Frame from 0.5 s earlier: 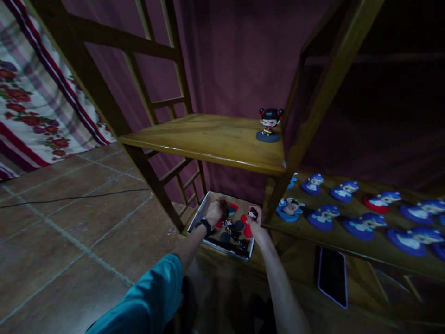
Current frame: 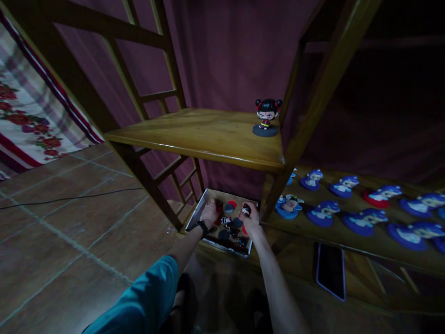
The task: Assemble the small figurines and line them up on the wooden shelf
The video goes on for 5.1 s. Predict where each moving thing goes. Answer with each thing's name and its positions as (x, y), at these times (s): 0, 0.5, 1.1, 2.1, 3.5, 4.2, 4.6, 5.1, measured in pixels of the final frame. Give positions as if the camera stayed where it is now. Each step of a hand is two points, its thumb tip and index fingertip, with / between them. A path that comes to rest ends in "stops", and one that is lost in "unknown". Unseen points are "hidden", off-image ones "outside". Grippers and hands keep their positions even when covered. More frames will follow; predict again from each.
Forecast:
small black-haired figurine: hidden (241, 210) (224, 224) (225, 217) (239, 215) (213, 266) (210, 284) (212, 284)
red round base: (218, 206) (215, 213) (210, 232) (211, 224) hidden hidden hidden hidden
dark grey round base: hidden hidden hidden hidden hidden (198, 271) (198, 292) (200, 292)
left hand: (220, 212)/(218, 206) (214, 214)/(212, 211) (207, 238)/(205, 232) (209, 226)/(208, 223) (222, 234)/(219, 229) (195, 273)/(195, 270) (196, 295)/(196, 289) (199, 293)/(201, 287)

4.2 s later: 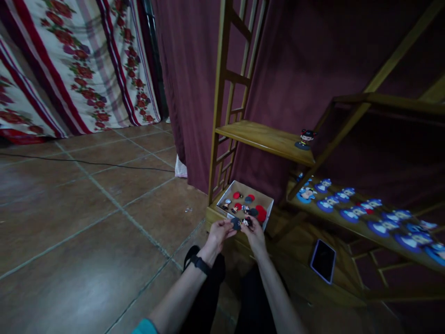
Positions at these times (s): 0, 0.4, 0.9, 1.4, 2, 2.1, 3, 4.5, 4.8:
small black-haired figurine: (246, 223) (244, 232) (244, 233) (243, 235) (242, 238) (241, 238) (236, 229) stops
dark grey round base: (236, 224) (236, 235) (236, 236) (237, 239) (237, 243) (237, 244) (235, 237) stops
left hand: (234, 224)/(233, 223) (236, 235)/(234, 233) (237, 234)/(235, 234) (237, 237)/(236, 235) (237, 239)/(236, 238) (237, 240)/(235, 238) (235, 234)/(233, 232) stops
right hand: (243, 224)/(245, 216) (241, 235)/(243, 226) (243, 237)/(243, 227) (242, 238)/(241, 231) (242, 242)/(239, 234) (241, 242)/(238, 235) (239, 235)/(241, 231) stops

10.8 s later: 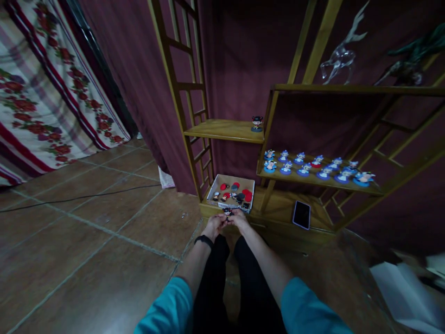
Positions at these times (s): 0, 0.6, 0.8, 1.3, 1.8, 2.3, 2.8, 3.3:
small black-haired figurine: (227, 212) (226, 212) (226, 213) (226, 211) (226, 210) (224, 211) (223, 210) (220, 201)
dark grey round base: (228, 219) (227, 218) (228, 219) (228, 218) (228, 216) (226, 216) (228, 215) (226, 203)
left hand: (226, 217)/(225, 216) (225, 216)/(224, 213) (226, 216)/(224, 214) (226, 216)/(225, 213) (228, 218)/(226, 212) (228, 221)/(226, 211) (227, 220)/(226, 212) (227, 209)/(226, 204)
right hand: (228, 219)/(231, 212) (227, 215)/(229, 212) (227, 215)/(229, 212) (228, 214)/(230, 212) (230, 213)/(231, 210) (232, 215)/(230, 209) (233, 213)/(230, 210) (238, 214)/(234, 210)

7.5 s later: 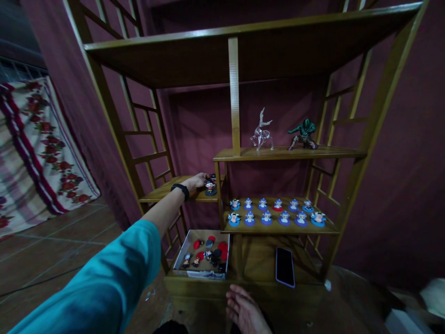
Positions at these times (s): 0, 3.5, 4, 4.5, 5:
left hand: (214, 187)/(217, 183) (207, 198)/(208, 195) stops

